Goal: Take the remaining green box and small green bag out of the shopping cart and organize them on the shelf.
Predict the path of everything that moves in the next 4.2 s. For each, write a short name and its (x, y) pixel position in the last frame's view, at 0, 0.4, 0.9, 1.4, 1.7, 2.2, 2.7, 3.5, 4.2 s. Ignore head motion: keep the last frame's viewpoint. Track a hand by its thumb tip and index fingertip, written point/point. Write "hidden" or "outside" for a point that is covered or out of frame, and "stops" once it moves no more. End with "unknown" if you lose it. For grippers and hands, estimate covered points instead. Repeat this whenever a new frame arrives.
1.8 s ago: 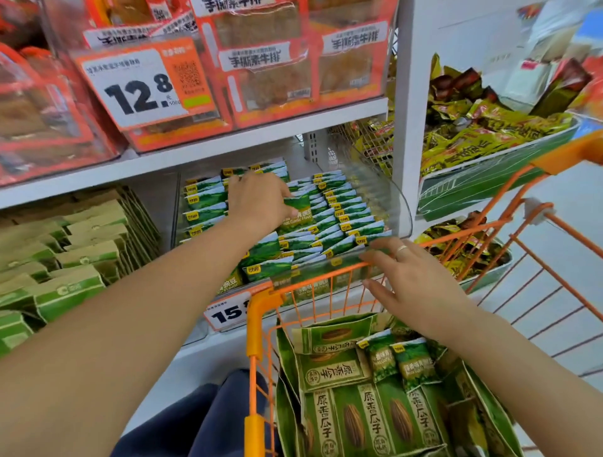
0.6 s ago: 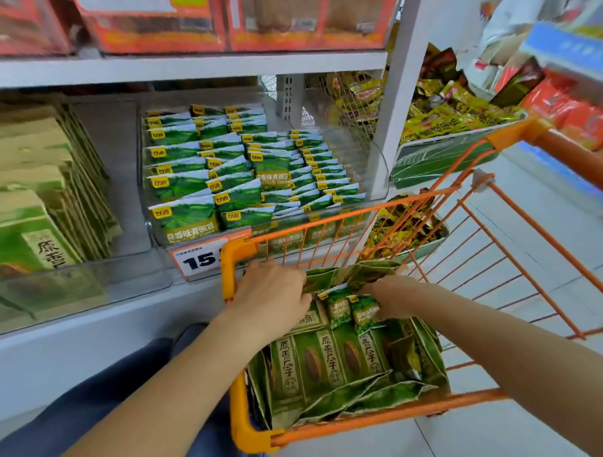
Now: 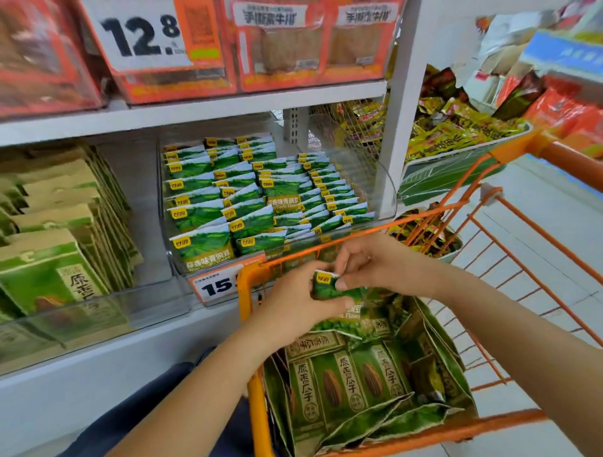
small green pea snack bag: (335, 294) (306, 197) (291, 206) (297, 211) (297, 211) (297, 211) (297, 211) hidden hidden
small green pea snack bag: hidden hidden hidden hidden hidden (349, 305) (343, 257) (294, 210) (294, 207)
small green pea snack bag: (341, 323) (341, 323) (341, 323) (341, 323) (341, 323) (341, 323) (341, 323) (341, 323) (362, 326)
left hand: (360, 300)/(346, 268) (317, 193)/(299, 176) (296, 205)/(286, 183) (326, 277)/(323, 293) (322, 278)/(321, 283) (351, 277)/(335, 283) (343, 246)/(338, 253) (290, 193)/(280, 190) (333, 273)/(329, 279)
right hand: (333, 286)/(337, 278) (343, 247)/(347, 228) (344, 251)/(344, 228) (353, 269)/(375, 281) (399, 323)/(398, 323) (369, 291)/(355, 298) (344, 248)/(350, 265) (366, 230)/(359, 209) (352, 311)/(360, 304)

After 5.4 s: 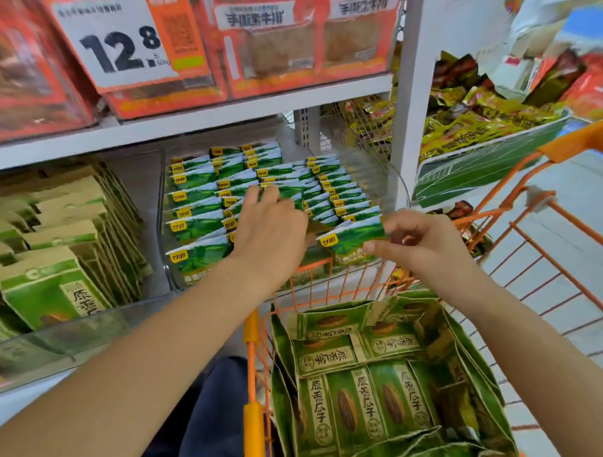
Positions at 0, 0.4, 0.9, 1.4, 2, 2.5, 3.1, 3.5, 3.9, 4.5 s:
small green pea snack bag: (354, 238) (359, 226) (333, 210) (298, 224) (304, 224) (296, 217) stops
small green pea snack bag: hidden hidden hidden hidden hidden hidden (370, 313) (331, 270) (325, 228) (309, 231)
left hand: (318, 227)/(303, 219) (284, 205)/(287, 201) (279, 195)/(279, 192) (303, 212)/(287, 196) (307, 229)/(292, 182) (348, 314)/(355, 264) (353, 296)/(350, 286) (337, 271)/(329, 259) (323, 225)/(319, 212) (308, 225)/(295, 214)
right hand: (363, 246)/(385, 242) (370, 228)/(380, 223) (346, 206)/(355, 219) (306, 217)/(320, 230) (358, 199)/(362, 211) (476, 397)/(424, 369) (380, 316)/(415, 322) (332, 262)/(342, 272) (345, 245)/(348, 211) (349, 257)/(353, 233)

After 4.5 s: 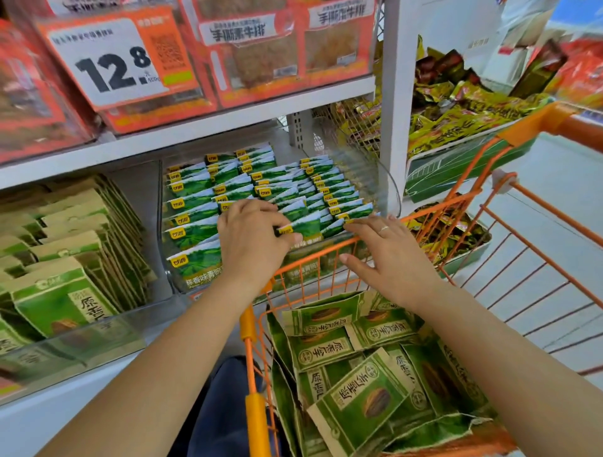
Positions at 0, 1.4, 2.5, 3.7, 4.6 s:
green sunflower seed packet: (363, 403) (366, 425) outside (44, 290) (43, 317)
left hand: (301, 225)/(289, 215) (304, 330)/(317, 330) outside (64, 296)/(74, 267) (272, 352)/(284, 323)
right hand: (342, 254)/(347, 231) (375, 398)/(370, 373) outside (112, 272)/(96, 264) (283, 362)/(294, 363)

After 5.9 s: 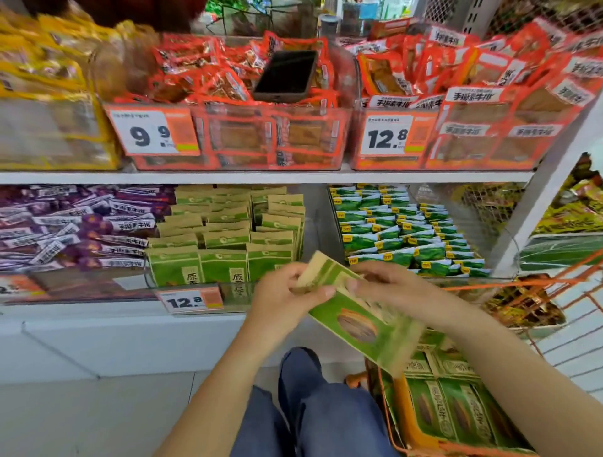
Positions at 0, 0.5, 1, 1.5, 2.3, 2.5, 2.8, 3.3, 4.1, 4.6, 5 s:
green sunflower seed packet: (361, 316) (237, 291) (257, 293) (346, 271) (307, 212) (308, 204) (307, 198) (301, 200) stops
green sunflower seed packet: hidden hidden hidden hidden hidden hidden hidden hidden (398, 370) (415, 337) (370, 296)
left hand: (332, 289)/(327, 276) (204, 277)/(201, 262) (229, 278)/(225, 263) (287, 229)/(282, 217) (242, 229)/(251, 221) (244, 226)/(253, 221) (253, 224)/(263, 219) (374, 306)/(390, 303) (376, 339)/(385, 356) (410, 319)/(406, 299) (378, 305)/(385, 286)
right hand: (342, 279)/(335, 277) (309, 208)/(290, 222) (295, 192)/(282, 217) (330, 240)/(328, 238) (318, 192)/(320, 188) (317, 186)/(321, 184) (317, 180)/(324, 173) (419, 298)/(410, 295) (398, 378)/(390, 378) (443, 318)/(424, 312) (385, 268)/(390, 246)

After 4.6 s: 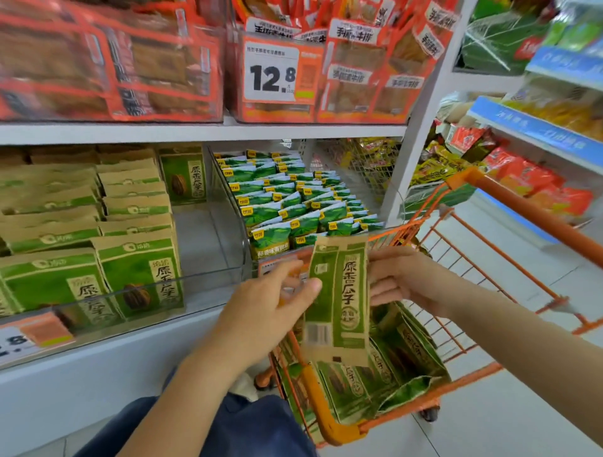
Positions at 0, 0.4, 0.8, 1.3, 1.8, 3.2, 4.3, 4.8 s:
green sunflower seed packet: (337, 300) (281, 266) (217, 181) (199, 196) (191, 179) (176, 167) stops
green sunflower seed packet: hidden hidden hidden hidden hidden (357, 273) (214, 205) (193, 204)
left hand: (331, 281)/(321, 262) (295, 274)/(299, 251) (149, 201)/(136, 180) (148, 215)/(152, 208) (151, 212)/(166, 216) (312, 266)/(309, 247) (176, 235)/(172, 226) (171, 239)/(168, 232)
right hand: (359, 274)/(341, 272) (296, 229)/(296, 205) (241, 191)/(256, 182) (200, 184)/(213, 171) (190, 163)/(204, 145) (356, 241)/(360, 242) (213, 195)/(219, 188) (179, 181)/(186, 171)

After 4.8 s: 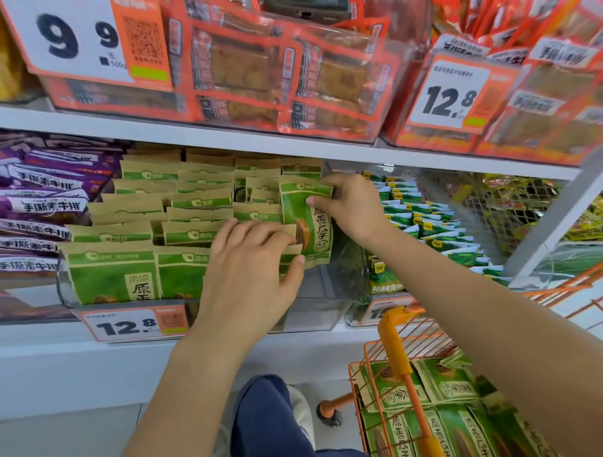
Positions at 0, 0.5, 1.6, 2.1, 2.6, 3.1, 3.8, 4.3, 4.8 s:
green sunflower seed packet: (307, 219) (320, 228) (301, 200) (305, 199) (301, 192) (302, 200) stops
green sunflower seed packet: hidden hidden hidden hidden hidden hidden hidden (549, 450) (487, 367)
left hand: (301, 258)/(292, 247) (297, 260)/(292, 248) (292, 259)/(289, 248) (293, 259)/(290, 248) (287, 231)/(289, 225) (287, 254)/(287, 244) (422, 344)/(419, 341) (434, 331)/(429, 324) (464, 319)/(455, 308)
right hand: (305, 195)/(311, 185) (325, 208)/(335, 207) (304, 182)/(312, 175) (313, 179)/(323, 171) (308, 186)/(306, 188) (296, 204)/(263, 232) (529, 387)/(539, 382) (526, 427)/(529, 409) (511, 358)/(524, 367)

